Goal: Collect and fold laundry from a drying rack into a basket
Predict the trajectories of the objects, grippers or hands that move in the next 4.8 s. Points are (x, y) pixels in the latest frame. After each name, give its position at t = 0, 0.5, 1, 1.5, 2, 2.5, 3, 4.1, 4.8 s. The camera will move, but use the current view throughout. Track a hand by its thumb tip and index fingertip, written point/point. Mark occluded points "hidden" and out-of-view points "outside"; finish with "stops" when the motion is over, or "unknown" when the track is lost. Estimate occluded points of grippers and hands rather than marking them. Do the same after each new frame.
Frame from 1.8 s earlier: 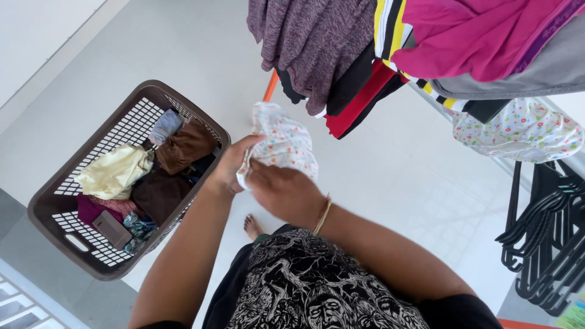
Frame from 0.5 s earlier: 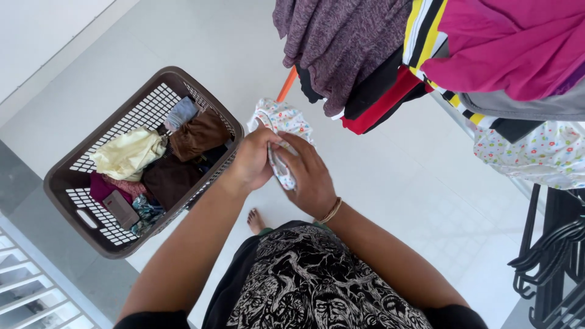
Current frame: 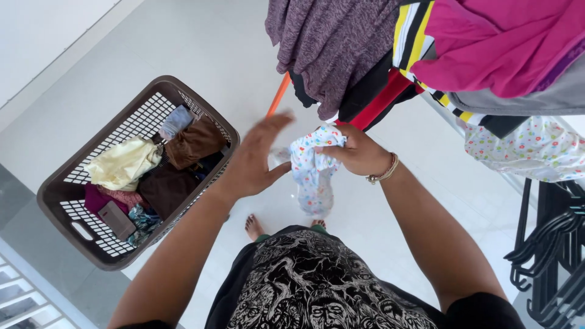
white underwear with orange and blue print: (313, 163) (313, 130) (284, 148) (297, 135) (294, 110) (298, 118) (300, 125) (303, 155) (275, 136)
left hand: (291, 161)/(293, 122) (275, 131)/(281, 119) (253, 123)/(263, 122) (277, 124)/(280, 115) (297, 138)/(299, 122) (289, 135)/(295, 120) (304, 146)/(296, 125) (296, 141)/(302, 149) (248, 120)/(261, 115)
right hand: (319, 149)/(318, 147) (356, 133)/(350, 97) (340, 141)/(302, 143) (320, 138)/(309, 115) (297, 128)/(300, 105) (316, 134)/(303, 100) (300, 132)/(303, 109) (301, 137)/(295, 117) (320, 153)/(319, 138)

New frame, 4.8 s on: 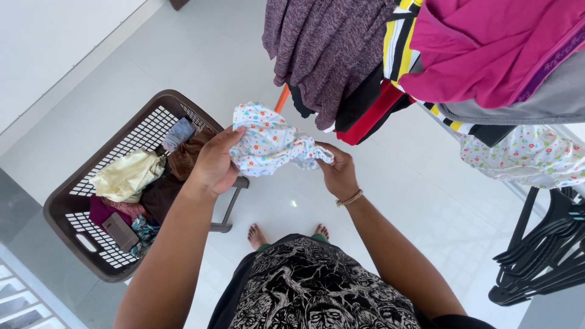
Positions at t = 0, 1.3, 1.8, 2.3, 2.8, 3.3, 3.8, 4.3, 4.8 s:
white underwear with orange and blue print: (270, 143) (273, 185) (277, 192) (246, 218) (220, 216) (184, 205) (172, 219) (167, 214) (166, 205)
pale yellow garment: (128, 175) (128, 175) (128, 175) (128, 175) (128, 175) (128, 175) (128, 175) (154, 179) (149, 172)
left hand: (243, 129)/(256, 123) (248, 153)/(257, 151) (269, 167)/(282, 165) (235, 210)/(239, 197) (209, 221)/(208, 209) (182, 202)/(192, 197) (162, 218)/(169, 220) (156, 214)/(163, 214) (157, 206)/(163, 206)
right hand: (315, 159)/(314, 144) (317, 207)/(302, 205) (282, 169)/(288, 172) (254, 213)/(249, 197) (230, 213)/(232, 199) (193, 229)/(187, 211) (207, 191)/(211, 186) (166, 154)/(176, 150) (178, 162)/(176, 153)

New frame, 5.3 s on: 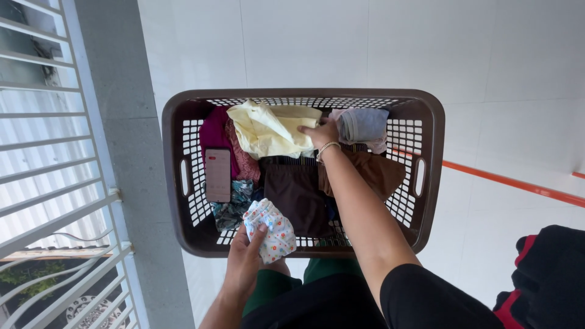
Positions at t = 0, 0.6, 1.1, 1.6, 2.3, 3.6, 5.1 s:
white underwear with orange and blue print: (271, 230) (271, 220) (242, 183) (282, 112) hidden hidden hidden
pale yellow garment: (272, 129) (284, 128) (326, 155) (332, 131) (285, 100) outside outside
left hand: (264, 225)/(265, 214) (263, 215)/(264, 206) (235, 174)/(235, 175) (281, 116)/(269, 112) (253, 141)/(251, 141) (311, 293)/(316, 257) outside
right hand: (297, 129)/(313, 122) (293, 155)/(288, 139) (339, 184)/(339, 167) (357, 179)/(361, 165) (311, 118)/(330, 100) (338, 267)/(358, 235) outside

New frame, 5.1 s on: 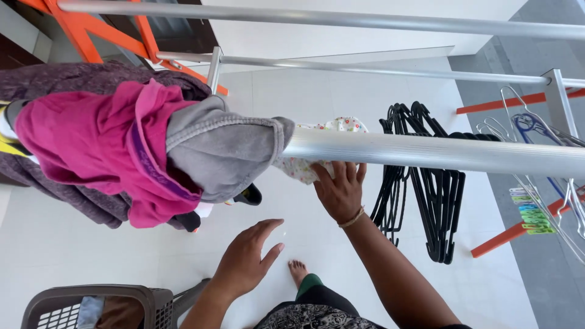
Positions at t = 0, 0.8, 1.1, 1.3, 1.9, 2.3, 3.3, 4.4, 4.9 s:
white underwear with green and pink flowers: (320, 151) (355, 167) (280, 222) (248, 229) (145, 279) (87, 289) (92, 292) (118, 296) (111, 261)
left hand: (282, 245)/(282, 222) (298, 245)/(303, 225) (250, 213)/(285, 202) (238, 230)/(247, 210) (121, 326)/(125, 283) outside/(6, 328) outside/(24, 328) (54, 326)/(66, 297) (135, 290)/(120, 280)
right hand: (323, 170)/(315, 165) (363, 190)/(410, 178) (280, 293)/(269, 276) (248, 293)/(242, 285) (157, 242)/(154, 229) (122, 231)/(133, 217) (134, 247)/(136, 235) (161, 260)/(132, 262) (131, 273)/(128, 243)

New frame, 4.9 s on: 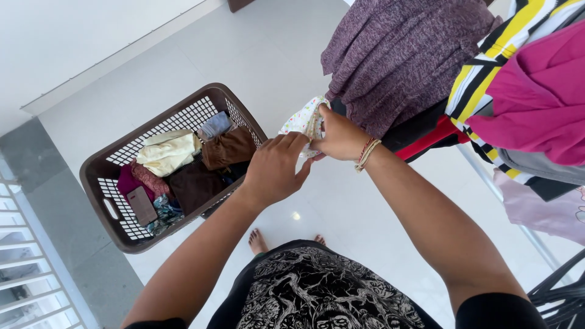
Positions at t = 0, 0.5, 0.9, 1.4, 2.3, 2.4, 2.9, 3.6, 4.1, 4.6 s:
white underwear with green and pink flowers: (304, 123) (298, 129) (299, 131) (299, 169) (301, 144) (300, 146) (298, 153) (286, 166) (290, 178) (297, 179)
left hand: (308, 162)/(305, 145) (305, 164)/(301, 149) (301, 159)/(301, 151) (274, 162)/(282, 154) (280, 129)/(285, 128) (280, 130)/(284, 131) (271, 140)/(274, 142) (252, 149)/(263, 136) (264, 157)/(277, 143) (290, 171)/(300, 154)
right hand: (305, 145)/(315, 120) (299, 149)/(303, 116) (314, 159)/(302, 118) (317, 152)/(318, 148) (338, 173)/(330, 130) (314, 206)/(323, 156) (348, 163)/(342, 136) (332, 208)/(326, 168) (323, 208)/(324, 204) (320, 163)/(325, 164)

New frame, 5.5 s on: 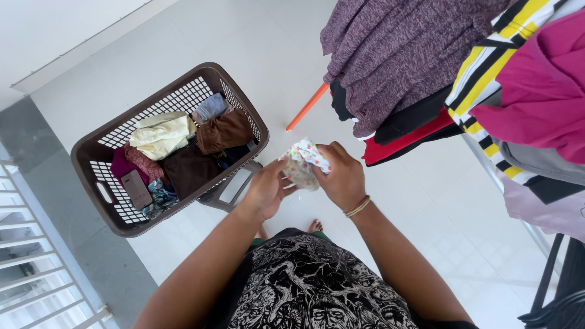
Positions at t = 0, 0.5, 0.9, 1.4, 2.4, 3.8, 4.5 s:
white underwear with green and pink flowers: (304, 163) (293, 164) (277, 175) (223, 185) (173, 196) (151, 174) hidden
pale yellow garment: (162, 135) (162, 135) (162, 135) (162, 135) (170, 160) (199, 127) (164, 151)
left hand: (284, 159)/(296, 160) (284, 153)/(290, 153) (271, 186)/(266, 165) (210, 188)/(213, 182) (168, 200)/(169, 200) (144, 173)/(148, 180) (169, 168)/(171, 171)
right hand: (315, 159)/(316, 148) (295, 182)/(323, 144) (297, 186)/(297, 157) (233, 183)/(233, 173) (181, 161)/(169, 140) (201, 135)/(195, 122) (169, 150)/(156, 137)

